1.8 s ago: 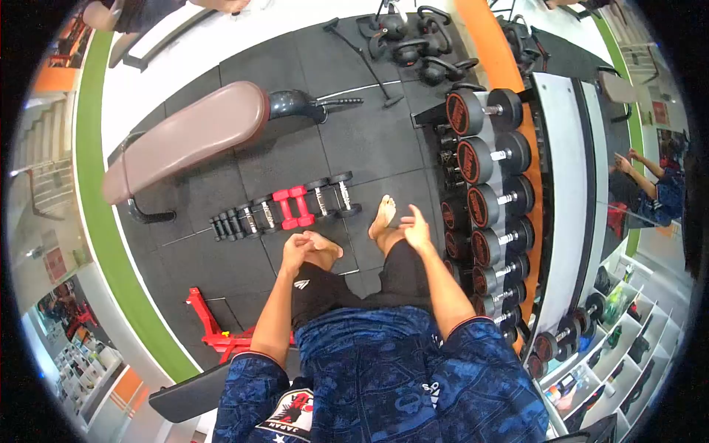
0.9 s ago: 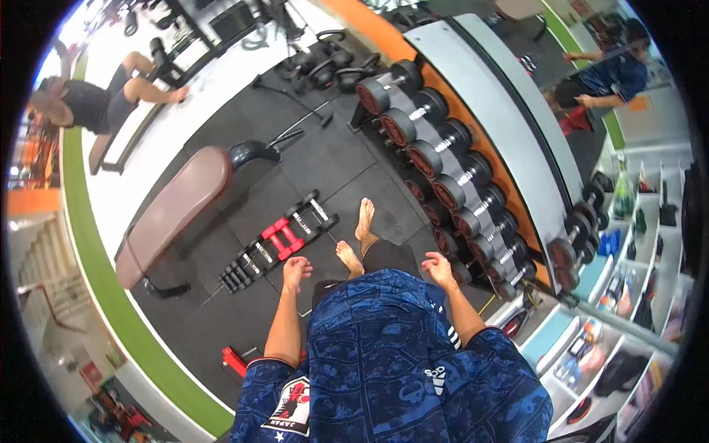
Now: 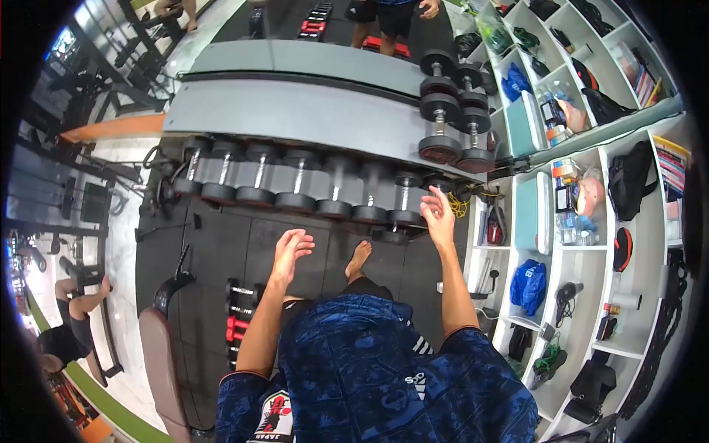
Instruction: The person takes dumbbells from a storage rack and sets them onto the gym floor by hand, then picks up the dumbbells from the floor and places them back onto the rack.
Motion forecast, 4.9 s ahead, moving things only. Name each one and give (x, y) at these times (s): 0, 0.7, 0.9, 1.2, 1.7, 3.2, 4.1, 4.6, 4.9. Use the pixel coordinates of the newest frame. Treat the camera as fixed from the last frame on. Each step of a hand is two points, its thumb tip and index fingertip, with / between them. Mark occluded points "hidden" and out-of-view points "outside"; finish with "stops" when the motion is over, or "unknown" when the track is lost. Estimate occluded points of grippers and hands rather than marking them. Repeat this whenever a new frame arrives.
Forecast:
black 7.5 kg dumbbell: (475, 140) (475, 140) (472, 140) (472, 141) (472, 142) (467, 142) (387, 206) (270, 283) (240, 290)
black 7.5 kg dumbbell: (440, 128) (440, 128) (440, 128) (440, 128) (435, 132) (348, 230) (295, 372) (264, 369) (242, 348)
left hand: (301, 233)/(305, 233) (395, 162)/(395, 166) (410, 141)/(408, 146) (435, 117)/(426, 119) (450, 118)/(445, 127) (353, 215)/(350, 220) (289, 363)/(290, 370) (258, 359)/(260, 365) (234, 338)/(236, 343)
right hand: (423, 207)/(431, 189) (470, 135)/(474, 139) (464, 133)/(465, 138) (464, 133)/(464, 136) (466, 133)/(467, 137) (462, 135)/(464, 137) (374, 202)/(374, 206) (258, 287)/(262, 285) (232, 295)/(236, 295)

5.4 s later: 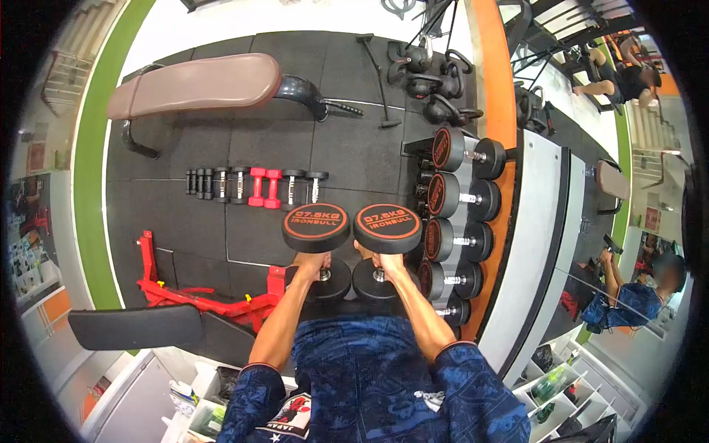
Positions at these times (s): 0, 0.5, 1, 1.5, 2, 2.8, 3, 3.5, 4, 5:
black 7.5 kg dumbbell: (382, 256) (370, 221) (371, 202) (372, 196) stops
black 7.5 kg dumbbell: (320, 256) (329, 214) (339, 195) stops
left hand: (326, 241)/(323, 249) (338, 206)/(335, 209) (345, 190)/(343, 193) (348, 187)/(347, 190) (348, 187)/(347, 191) (266, 207)/(266, 209) (240, 256)/(242, 258) (233, 250)/(234, 251) (241, 266)/(242, 267) (267, 293)/(267, 294)
right hand: (375, 238)/(375, 247) (367, 206)/(363, 212) (365, 194)/(366, 196) (366, 189)/(368, 191) (368, 190)/(373, 193) (395, 217)/(394, 215) (410, 245)/(408, 243) (376, 318)/(376, 316) (384, 334)/(383, 329) (384, 348)/(382, 346)

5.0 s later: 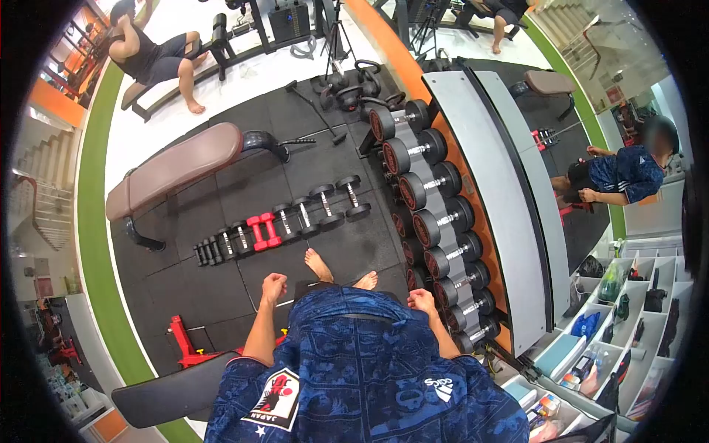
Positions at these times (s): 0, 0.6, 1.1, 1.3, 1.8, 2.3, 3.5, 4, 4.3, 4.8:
left hand: (285, 278)/(285, 279) (276, 276)/(276, 276) (283, 283)/(283, 284) (282, 286)/(283, 287) (290, 284)/(292, 285) (291, 317)/(292, 318) (307, 229)/(305, 231) (326, 204)/(317, 206) (330, 201)/(329, 205) (331, 205)/(329, 207)
right hand: (411, 294)/(409, 293) (396, 273)/(394, 272) (401, 289)/(400, 289) (403, 289)/(402, 289) (406, 290)/(404, 287) (406, 289)/(404, 290) (361, 216)/(361, 217) (348, 197)/(357, 191) (345, 194)/(349, 198) (347, 200)/(348, 202)

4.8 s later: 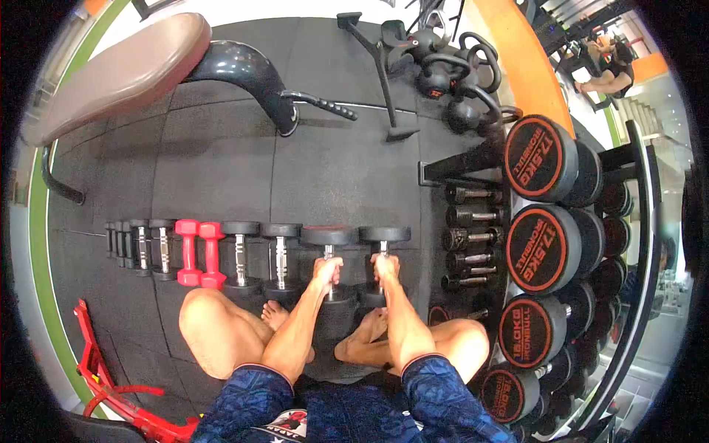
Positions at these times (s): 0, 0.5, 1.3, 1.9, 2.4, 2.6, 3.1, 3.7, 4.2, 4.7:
black 7.5 kg dumbbell: (383, 264) (400, 320) hidden hidden hidden outside outside stops
black 7.5 kg dumbbell: (329, 266) (325, 326) hidden hidden hidden hidden hidden hidden outside outside
left hand: (342, 262)/(336, 267) (341, 319)/(337, 326) unknown
right hand: (374, 259)/(376, 264) (389, 313)/(390, 322) unknown

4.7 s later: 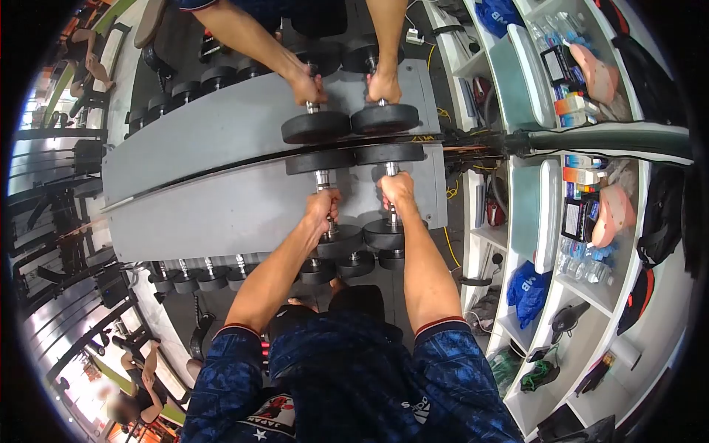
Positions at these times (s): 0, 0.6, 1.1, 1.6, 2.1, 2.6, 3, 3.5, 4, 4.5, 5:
black 7.5 kg dumbbell: (392, 194) (393, 194) (394, 192) (376, 203) stops
black 5 kg dumbbell: hidden hidden (252, 323) (252, 323) (252, 323) (252, 323) (252, 323) (252, 323) (253, 322) (252, 324) (242, 343)
black 5 kg dumbbell: hidden hidden (258, 336) (258, 336) (258, 336) (258, 336) (258, 336) (258, 336) (259, 333) (261, 333) (264, 349)
left hand: (339, 194)/(333, 199) (305, 220)/(294, 210) (266, 367)/(269, 370) (304, 398)/(308, 397) (299, 406)/(301, 404) (277, 401)/(279, 398) (254, 397)/(254, 395) (256, 355)/(256, 356) (255, 331)/(258, 332) (258, 331)/(260, 332) (261, 345)/(262, 348)
right hand: (382, 182)/(385, 187) (381, 184)/(383, 189) (374, 192)/(395, 188) (287, 290)/(280, 287) (283, 345)/(283, 340) (234, 361)/(234, 358) (224, 364)/(222, 359) (248, 337)/(245, 331) (252, 327)/(253, 324) (253, 327)/(254, 326) (242, 345)/(243, 346)

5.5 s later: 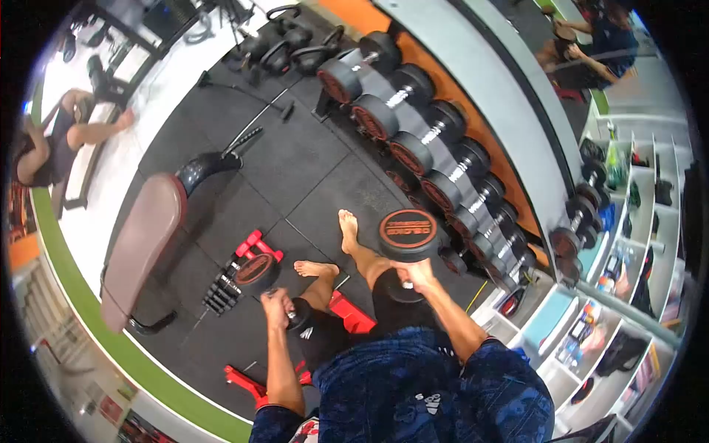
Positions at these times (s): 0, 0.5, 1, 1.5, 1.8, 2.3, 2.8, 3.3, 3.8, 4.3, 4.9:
black 5 kg dumbbell: (407, 260) (521, 317) (562, 268) (574, 210) (564, 204) stops
black 5 kg dumbbell: (276, 295) (254, 330) (321, 297) (419, 275) (436, 258) (491, 205) (553, 175) (561, 174) (555, 172) stops
left hand: (285, 290)/(282, 296) (261, 323)/(259, 333) (333, 294)/(332, 303) (422, 270)/(423, 276) (437, 255)/(440, 263) (491, 206)/(493, 211) (553, 180)/(554, 179) (562, 179)/(561, 177) (558, 177)/(554, 179) (565, 196)/(563, 175) (369, 318)/(363, 319)
right hand: (391, 261)/(401, 263) (516, 306)/(517, 322) (562, 258)/(563, 266) (574, 201)/(575, 207) (564, 194)/(565, 200) (560, 191)/(562, 195) (561, 191)/(563, 195) (562, 191)/(563, 195) (561, 191)/(562, 194) (560, 190)/(559, 193) (569, 196)/(575, 198)

